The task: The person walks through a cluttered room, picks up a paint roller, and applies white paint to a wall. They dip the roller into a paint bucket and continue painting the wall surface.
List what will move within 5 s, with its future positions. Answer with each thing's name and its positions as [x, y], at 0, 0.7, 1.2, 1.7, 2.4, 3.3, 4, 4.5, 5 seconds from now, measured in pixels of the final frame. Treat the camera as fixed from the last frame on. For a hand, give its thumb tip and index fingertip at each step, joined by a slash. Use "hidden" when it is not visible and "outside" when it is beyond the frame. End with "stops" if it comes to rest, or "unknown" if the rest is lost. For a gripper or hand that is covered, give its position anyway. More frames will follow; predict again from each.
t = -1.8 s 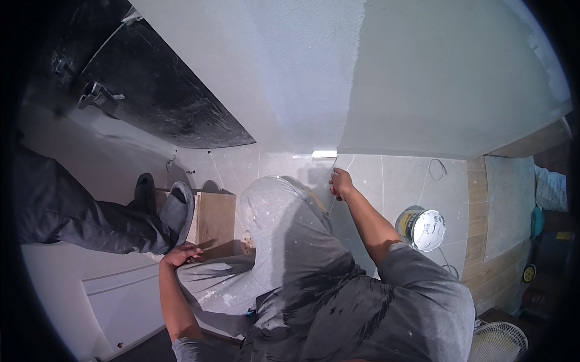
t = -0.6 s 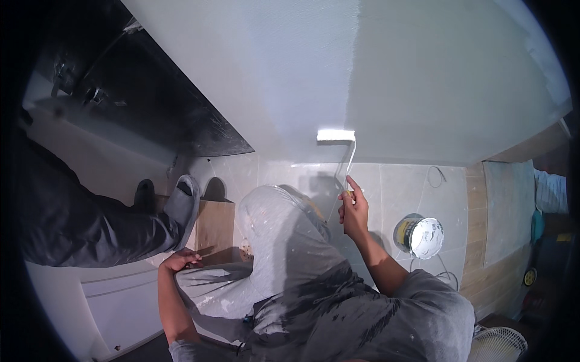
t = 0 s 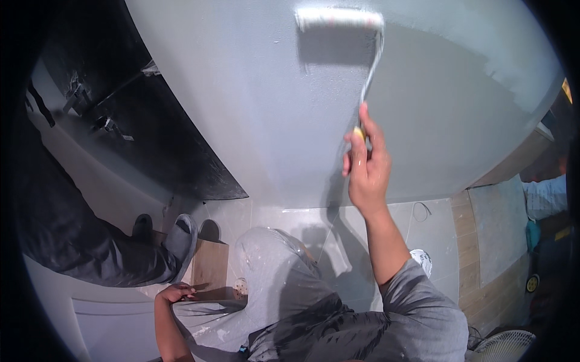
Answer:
small paint roller with yellow and red handle: [344, 20] [333, 107] [328, 195] [325, 209] [321, 202] [315, 191] outside [299, 85] [277, 32]
right hand: [359, 137]/[361, 108] [344, 196]/[347, 174] [335, 234]/[337, 222] [332, 227]/[333, 221] [328, 229]/[332, 218] [329, 231]/[329, 219] [327, 128]/[335, 94] [308, 180]/[313, 157] [264, 105]/[270, 70]

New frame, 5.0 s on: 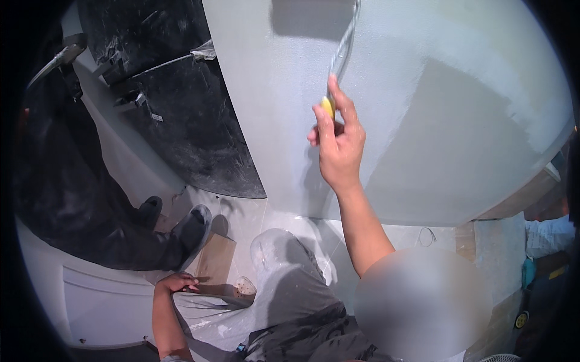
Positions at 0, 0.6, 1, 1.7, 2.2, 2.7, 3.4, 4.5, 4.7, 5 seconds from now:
small paint roller with yellow and red handle: [344, 45] [301, 157] [300, 199] [301, 214] [291, 211] [281, 209] [278, 211] [293, 212] [296, 211] [296, 190]
right hand: [320, 110]/[330, 79] [300, 211]/[303, 197] [297, 242]/[299, 233] [297, 228]/[295, 229] [288, 223]/[286, 226] [275, 224]/[274, 226] [271, 217]/[268, 220] [293, 223]/[291, 225] [295, 223]/[292, 225] [294, 229]/[299, 223]

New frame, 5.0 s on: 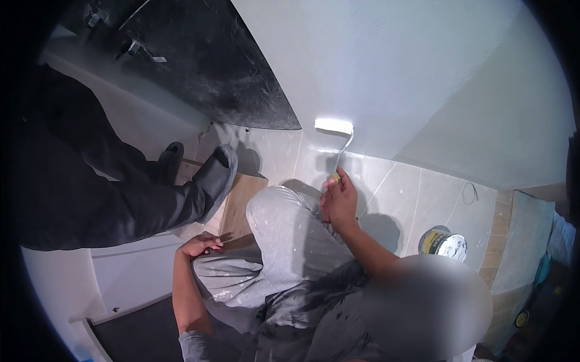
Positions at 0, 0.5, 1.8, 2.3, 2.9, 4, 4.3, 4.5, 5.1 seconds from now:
small paint roller with yellow and red handle: [335, 127] outside [353, 154] [355, 123] outside hidden hidden hidden hidden
left hand: [220, 240]/[221, 245] [219, 238]/[222, 242] [219, 240]/[221, 244] [218, 225]/[220, 227] unknown
right hand: [332, 178]/[338, 167] [334, 142]/[344, 103] [352, 171]/[348, 175] [352, 193]/[354, 180] [416, 79]/[414, 27] [543, 191]/[554, 167] [528, 195]/[545, 170] [526, 192]/[543, 167] [521, 183]/[537, 160]

